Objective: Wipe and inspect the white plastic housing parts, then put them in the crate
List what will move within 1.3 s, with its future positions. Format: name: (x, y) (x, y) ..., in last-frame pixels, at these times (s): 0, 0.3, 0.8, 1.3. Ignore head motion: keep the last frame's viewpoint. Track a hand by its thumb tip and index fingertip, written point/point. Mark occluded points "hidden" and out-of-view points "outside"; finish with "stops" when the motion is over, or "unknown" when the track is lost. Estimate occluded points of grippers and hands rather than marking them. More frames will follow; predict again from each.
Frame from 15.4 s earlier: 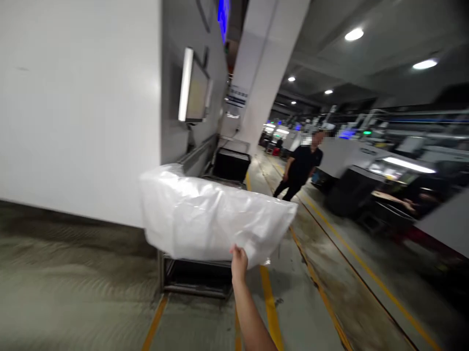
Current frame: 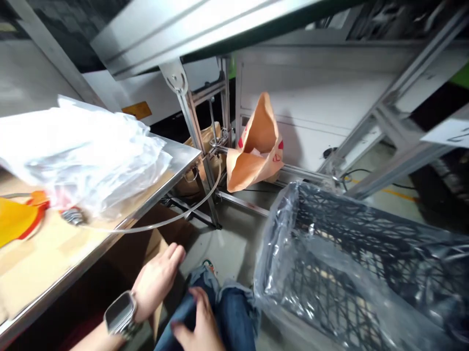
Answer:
printed brown cardboard sheet: (132, 268) (153, 287) (225, 350) (388, 274)
right hand: (178, 332)/(191, 293) (212, 343)/(233, 296) unknown

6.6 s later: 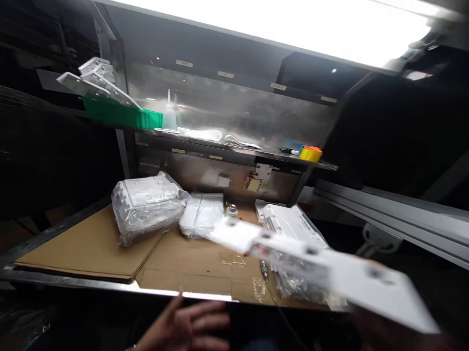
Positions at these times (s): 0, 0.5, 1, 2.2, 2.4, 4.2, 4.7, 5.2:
white plastic housing panel: hidden (178, 259) (180, 248) (190, 244) (190, 245) hidden hidden hidden
small white wiping cloth: hidden hidden hidden hidden hidden (235, 228) (237, 205) (235, 205)
left hand: (189, 282)/(219, 294) (142, 236)/(157, 232) (148, 231)/(154, 230) (144, 241)/(156, 235) (145, 241)/(152, 244) unknown

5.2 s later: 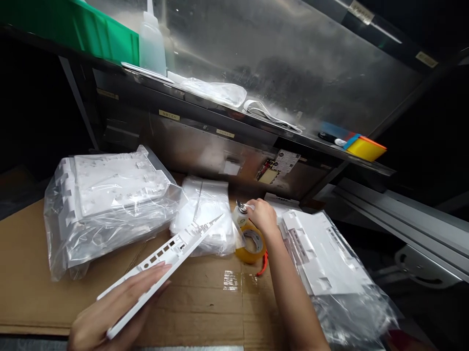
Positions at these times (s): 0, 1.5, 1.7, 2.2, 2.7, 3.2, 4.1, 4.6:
white plastic housing panel: hidden (194, 278) (196, 284) (195, 295) (227, 276) (208, 273) (163, 283) (144, 305)
small white wiping cloth: (248, 207) (229, 285) (237, 284) (292, 248) (270, 316) outside (267, 305) (266, 284)
right hand: (249, 207)/(246, 205) (227, 284)/(223, 279) (232, 283)/(226, 280) (287, 248)/(283, 242) (266, 319)/(269, 304) outside (265, 298)/(262, 291) (260, 280)/(256, 275)

